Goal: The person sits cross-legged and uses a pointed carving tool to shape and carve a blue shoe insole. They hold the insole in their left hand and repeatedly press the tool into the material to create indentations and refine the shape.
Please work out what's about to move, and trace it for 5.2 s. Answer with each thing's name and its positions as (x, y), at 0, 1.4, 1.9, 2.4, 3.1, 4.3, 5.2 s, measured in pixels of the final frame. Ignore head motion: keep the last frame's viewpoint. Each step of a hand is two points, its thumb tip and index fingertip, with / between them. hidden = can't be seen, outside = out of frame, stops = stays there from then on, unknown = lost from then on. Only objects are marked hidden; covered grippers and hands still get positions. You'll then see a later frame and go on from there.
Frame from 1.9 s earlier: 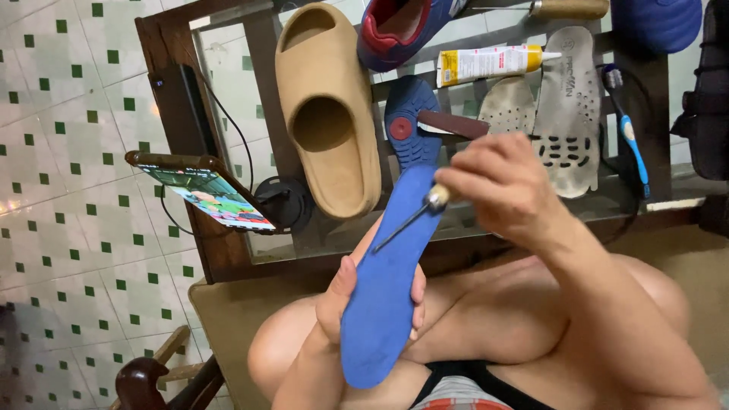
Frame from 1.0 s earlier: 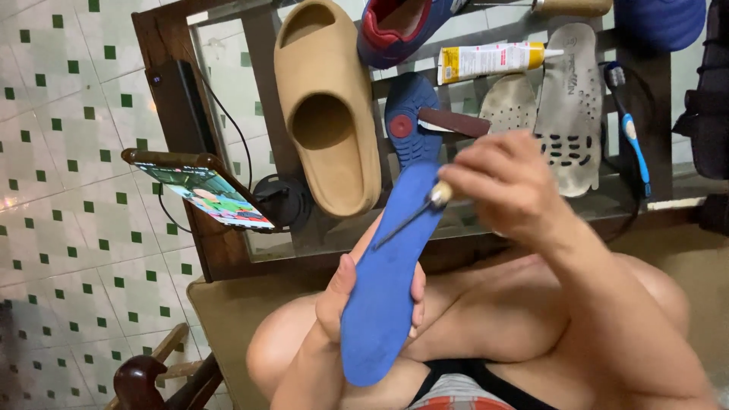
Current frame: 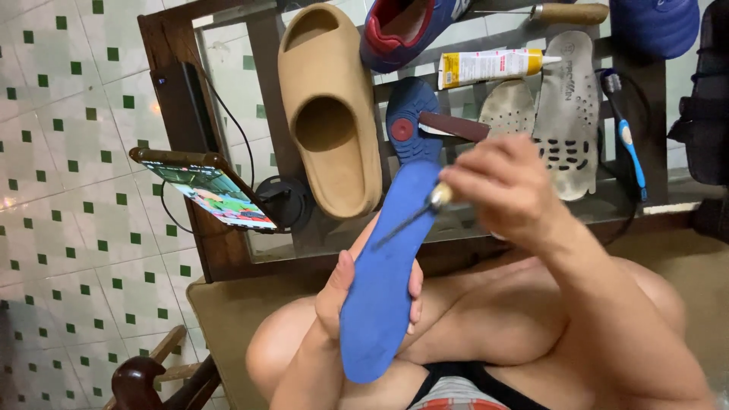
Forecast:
smooth blue insole: (384, 272) (350, 261) (393, 260) (385, 251) (356, 265) (367, 263) (368, 260)
wooden-handled carving awl: (437, 198) hidden hidden hidden (445, 190) (418, 216) (420, 212)
left hand: (341, 253)/(408, 207) (312, 247)/(372, 207) (363, 269)/(414, 221) (368, 284)/(410, 238) (330, 239)/(389, 233) (340, 231)/(382, 210) (339, 232)/(382, 208)
right hand: (453, 176)/(443, 173) (726, 283)/(703, 246) unknown

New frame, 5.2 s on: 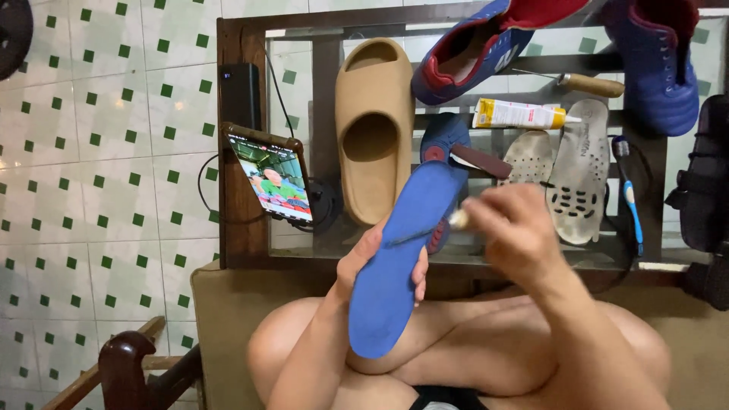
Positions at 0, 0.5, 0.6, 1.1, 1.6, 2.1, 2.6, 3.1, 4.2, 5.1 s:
smooth blue insole: (398, 259) (399, 262) (399, 261) (398, 260) (394, 256) (395, 258) (395, 264) (399, 268) (390, 284) (387, 290)
wooden-handled carving awl: (454, 220) (489, 195) (479, 204) (468, 213) (461, 215) (479, 197) (460, 207) (475, 196) (472, 216) (475, 210)
left hand: (376, 229)/(415, 214) (375, 229)/(420, 216) (375, 229)/(418, 214) (373, 228)/(413, 225) (368, 225)/(410, 201) (368, 225)/(410, 202) (370, 235)/(414, 212) (374, 236)/(418, 212) (374, 236)/(421, 233) (380, 224)/(410, 287)
right hand: (485, 197)/(470, 202) (506, 182)/(485, 190) (504, 188)/(482, 191) (491, 194)/(474, 198) (493, 197)/(470, 198) (493, 190)/(479, 187) (491, 192)/(474, 190) (497, 188)/(482, 185) (499, 189)/(480, 198) (492, 193)/(481, 193)

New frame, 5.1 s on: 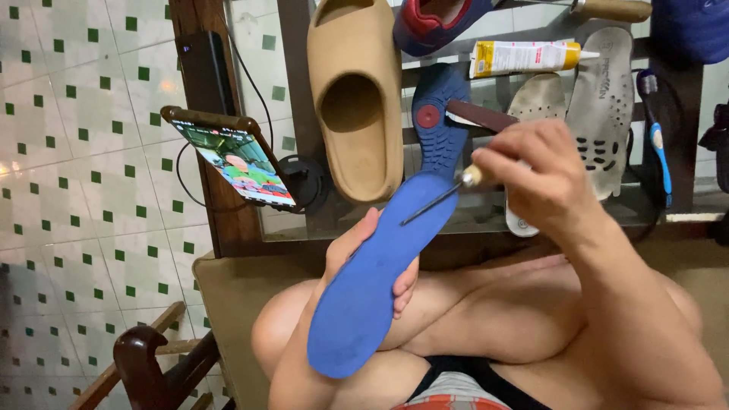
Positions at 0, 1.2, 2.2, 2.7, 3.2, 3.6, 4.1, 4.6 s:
smooth blue insole: (376, 274) (370, 262) (365, 261) (366, 260) (362, 261) (362, 249) (387, 211) (406, 255)
wooden-handled carving awl: (467, 180) (468, 166) (474, 162) (455, 181) (448, 185) (465, 182) (450, 208) (470, 224)
left hand: (364, 203)/(400, 269) (363, 202)/(407, 244) (357, 200)/(402, 245) (357, 199)/(404, 244) (361, 196)/(409, 236) (350, 185)/(396, 227) (323, 186)/(405, 199) (378, 212)/(427, 214)
right hand: (485, 158)/(473, 159) (488, 156)/(473, 145) (489, 151)/(479, 144) (482, 167)/(466, 157) (473, 171)/(458, 160) (493, 168)/(475, 158) (456, 238)/(465, 210) (482, 224)/(470, 207)

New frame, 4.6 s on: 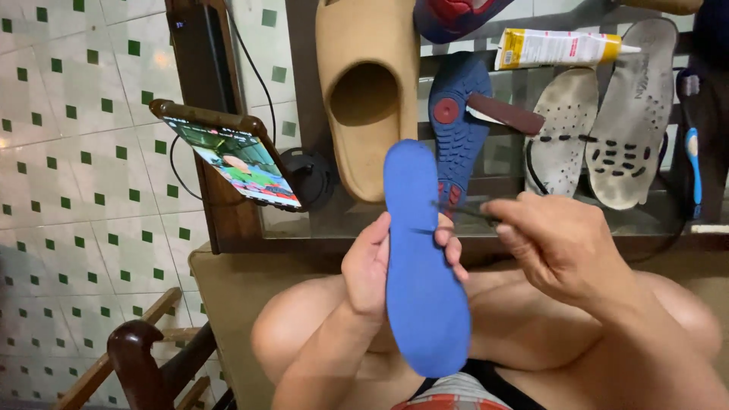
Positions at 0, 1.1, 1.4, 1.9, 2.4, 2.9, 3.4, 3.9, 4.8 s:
smooth blue insole: (419, 260) (414, 274) (409, 266) (409, 269) (421, 254) (424, 274) stops
wooden-handled carving awl: (490, 227) (493, 237) (493, 241) (490, 240) (520, 220) (517, 239) (526, 242) (529, 244) (523, 240)
left hand: (388, 212)/(443, 216) (390, 227)/(423, 191) (387, 223)/(417, 186) (390, 222)/(424, 193) (399, 267)/(449, 219) (403, 284)/(454, 251) (400, 275)/(447, 250) (406, 281)/(454, 256) (409, 280)/(452, 248)
right hand: (503, 228)/(491, 208) (496, 242)/(483, 233) (493, 246)/(478, 235) (492, 243)/(476, 232) (505, 227)/(481, 205) (499, 248)/(474, 235) (492, 249)/(473, 236) (498, 256)/(477, 246) (492, 256)/(471, 241)

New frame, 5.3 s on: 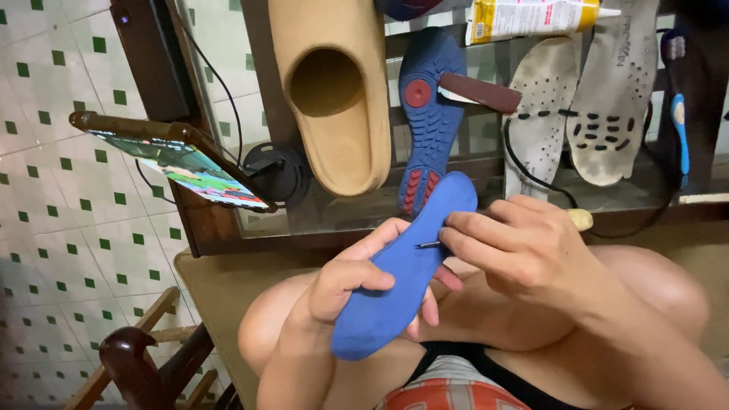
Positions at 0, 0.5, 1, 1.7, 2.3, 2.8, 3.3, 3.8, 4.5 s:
smooth blue insole: (406, 266) (409, 259) (419, 219) (417, 218) (411, 218) (407, 218) stops
wooden-handled carving awl: (503, 232) (512, 229) (514, 238) (506, 240) (507, 246) (513, 230) (497, 236) (510, 218) (511, 223)
left hand: (385, 281)/(431, 241) (385, 285)/(427, 240) (390, 246)/(433, 189) (393, 253)/(431, 188) (389, 256)/(427, 189) (380, 252)/(433, 186) (376, 250)/(421, 183) (375, 251)/(423, 182) (378, 252)/(425, 189)
right hand: (472, 248)/(447, 232) (468, 235)/(456, 224) (468, 237)/(446, 213) (474, 233)/(447, 215) (468, 238)/(444, 223) (471, 221)/(446, 212) (460, 232)/(431, 220) (462, 214)/(441, 205) (464, 223)/(442, 213)

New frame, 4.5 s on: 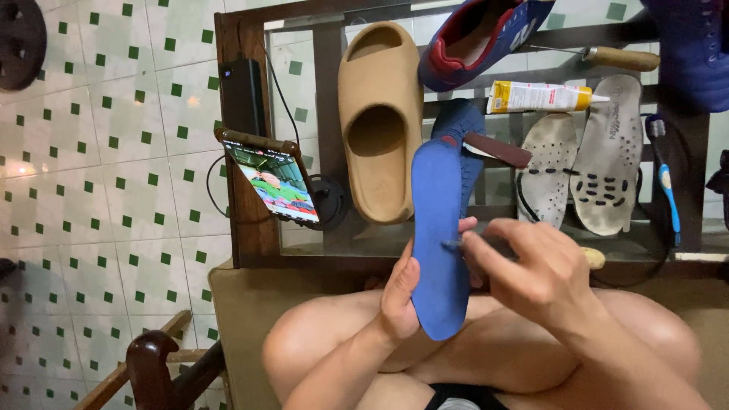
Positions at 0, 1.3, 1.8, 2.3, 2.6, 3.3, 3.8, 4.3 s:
smooth blue insole: (437, 240) (441, 242) (435, 254) (439, 262) (441, 262) (443, 262) (448, 263) (449, 266)
wooden-handled carving awl: (522, 251) (522, 252) (523, 248) (533, 239) (539, 242) (534, 254) (537, 254) (538, 250)
left hand: (416, 263)/(454, 219) (419, 263)/(458, 220) (394, 259)/(445, 238) (405, 265)/(462, 249) (409, 269)/(464, 250) (413, 275)/(463, 246) (415, 279)/(463, 253) (416, 281)/(465, 252)
right hand: (483, 250)/(467, 238) (487, 250)/(470, 241) (500, 243)/(470, 239) (483, 242)/(473, 226) (487, 245)/(479, 228) (481, 252)/(478, 234) (494, 253)/(480, 237) (487, 252)/(479, 237)

